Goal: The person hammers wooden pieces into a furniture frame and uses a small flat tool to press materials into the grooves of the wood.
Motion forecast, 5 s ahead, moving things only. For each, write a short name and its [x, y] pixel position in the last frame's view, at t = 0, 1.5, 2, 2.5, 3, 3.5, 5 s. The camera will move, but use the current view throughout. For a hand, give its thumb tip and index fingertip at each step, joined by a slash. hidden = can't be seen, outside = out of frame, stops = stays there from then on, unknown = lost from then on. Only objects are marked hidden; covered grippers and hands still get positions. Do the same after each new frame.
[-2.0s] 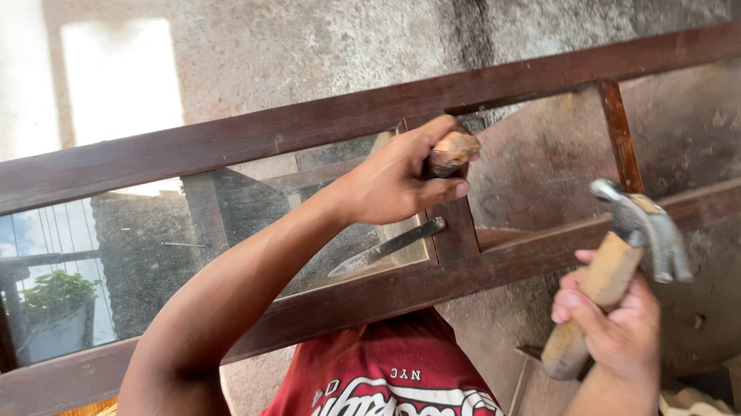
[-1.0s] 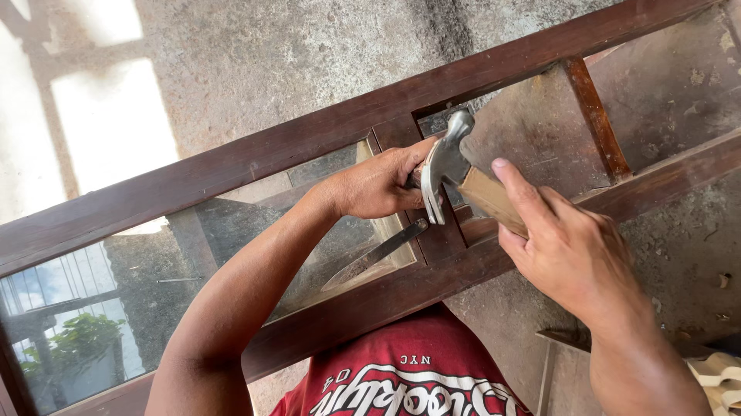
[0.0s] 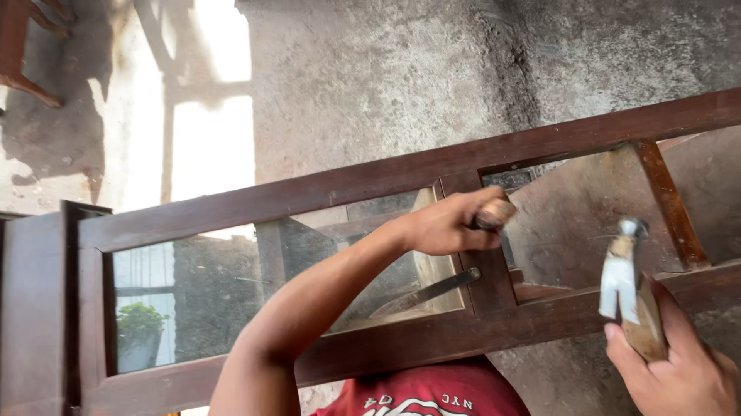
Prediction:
claw hammer with wooden handle: [633, 298] [652, 354] [654, 315] [570, 282] [562, 290] [603, 315] hidden
chisel with worn brown wooden handle: [492, 215] [539, 246] [541, 250] [518, 256] [516, 259] [504, 250] [335, 271]
flat metal blade: [426, 292] [426, 292] [426, 292] [426, 292] [426, 292] [426, 292] [478, 156]
left hand: [494, 247]/[500, 223] [543, 289]/[535, 259] [544, 290]/[547, 262] [524, 291]/[559, 258] [526, 296]/[545, 268] [508, 280]/[509, 259] [466, 187]/[459, 187]
right hand: [612, 326]/[645, 271] [615, 364]/[639, 350] [629, 333]/[670, 289] [591, 336]/[613, 263] [589, 341]/[613, 270] [604, 344]/[633, 284] unknown

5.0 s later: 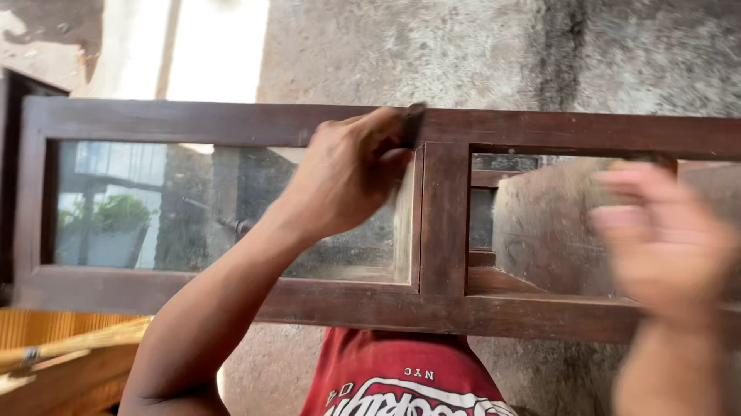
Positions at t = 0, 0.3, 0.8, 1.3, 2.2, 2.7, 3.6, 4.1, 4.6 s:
flat metal blade: [410, 125] [438, 154] [453, 208] [454, 199] [457, 205] [455, 218] [449, 171] [422, 161] [454, 168]
left hand: [394, 157]/[389, 156] [404, 154]/[409, 138] [389, 173]/[395, 155] [392, 172]/[403, 155] [386, 170]/[393, 156] [391, 161]/[399, 124] [388, 156]/[400, 148] [388, 154]/[401, 151] [392, 153]/[406, 146]

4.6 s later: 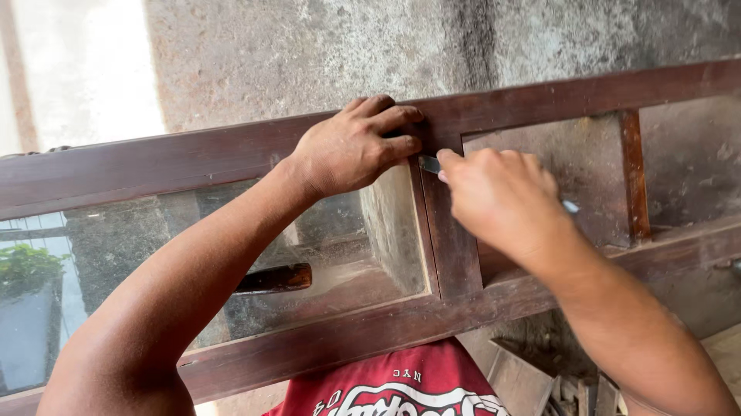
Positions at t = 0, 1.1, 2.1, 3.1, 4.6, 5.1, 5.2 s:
flat metal blade: [492, 184] [523, 322] [521, 313] [513, 329] [424, 309] [418, 298] [414, 297]
left hand: [409, 164]/[420, 151] [422, 148]/[427, 130] [419, 141]/[434, 124] [396, 141]/[423, 131] [410, 277]/[414, 241] [395, 280]/[401, 241] [395, 278]/[400, 238]
right hand: [450, 177]/[449, 176] [482, 298]/[482, 267] [494, 298]/[479, 264] [487, 322]/[475, 282] [448, 363]/[445, 313] [448, 347]/[440, 290] [445, 347]/[434, 289]

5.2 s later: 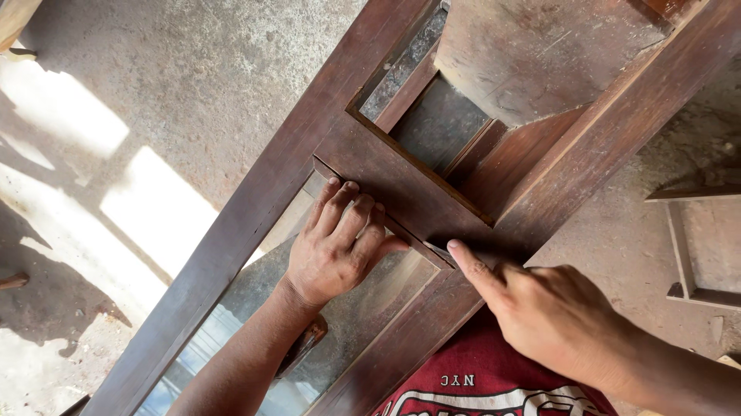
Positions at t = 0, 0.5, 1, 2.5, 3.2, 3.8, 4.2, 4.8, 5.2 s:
flat metal blade: [443, 254] [438, 249] [440, 258] [371, 205] [368, 198] [386, 226] [480, 253] [554, 195] [530, 188]
left hand: [402, 248]/[380, 214] [400, 248]/[379, 218] [366, 227]/[371, 205] [322, 188]/[318, 169] [314, 186]/[325, 167] [323, 184]/[328, 164] [331, 167]/[333, 149] [316, 314]/[303, 298] [305, 327]/[281, 310]
right hand: [503, 286]/[457, 238] [488, 282]/[441, 240] [491, 305]/[453, 254] [397, 225]/[367, 182] [400, 223]/[367, 185] [404, 245]/[384, 201] [492, 277]/[473, 226] [573, 215]/[533, 178] [558, 199]/[513, 174]

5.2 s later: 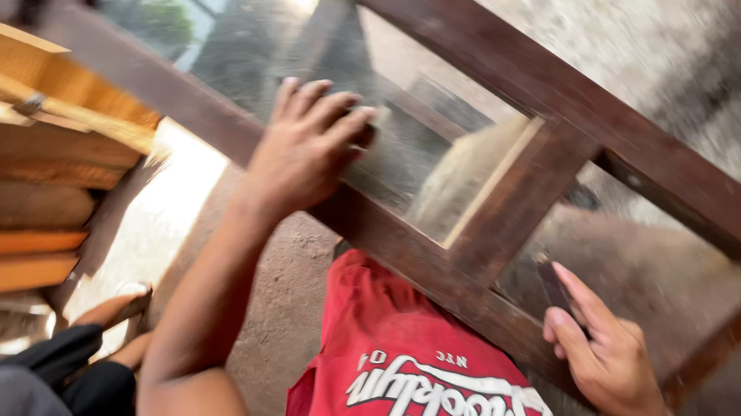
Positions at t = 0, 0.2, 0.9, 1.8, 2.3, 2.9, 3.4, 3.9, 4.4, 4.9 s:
flat metal blade: [558, 294] [576, 271] hidden [500, 259] [501, 246] [561, 142] [579, 139] [561, 141] [552, 144] [508, 201]
left hand: [355, 143]/[370, 111] [340, 143]/[358, 115] [325, 178]/[338, 168] [336, 226]/[366, 204] [439, 250]/[463, 209] [526, 131]/[575, 125] [562, 132]/[540, 139] [546, 137]/[575, 133] [540, 133]/[535, 139] [476, 202]/[512, 187]
right hand: [559, 318]/[565, 275] [568, 298]/[570, 280] [512, 243]/[517, 226] [491, 274]/[497, 258] [502, 254]/[509, 249] [539, 218]/[616, 191] [543, 210]/[606, 190] [543, 218]/[606, 190] [535, 224]/[599, 195] [533, 247]/[601, 198]

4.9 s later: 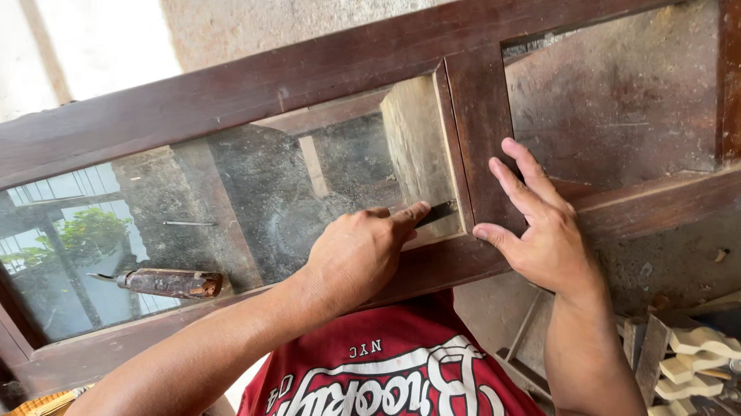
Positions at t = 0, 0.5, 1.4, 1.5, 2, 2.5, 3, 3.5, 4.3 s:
flat metal blade: [428, 216] [437, 217] [449, 231] [448, 222] [449, 230] [464, 225] [458, 228] [467, 222] [462, 212]
left hand: [405, 238]/[423, 201] [402, 245]/[434, 198] [417, 255]/[440, 221] [426, 249]/[432, 224] [430, 247]/[447, 215] [448, 251]/[437, 243] [426, 256]/[448, 216] [443, 245]/[439, 226] [441, 239]/[430, 232]
right hand: [477, 234]/[494, 163] [476, 234]/[495, 165] [479, 227]/[499, 162] [477, 227]/[496, 162] [483, 225]/[502, 163] [471, 227]/[502, 156] [472, 234]/[502, 151] stops

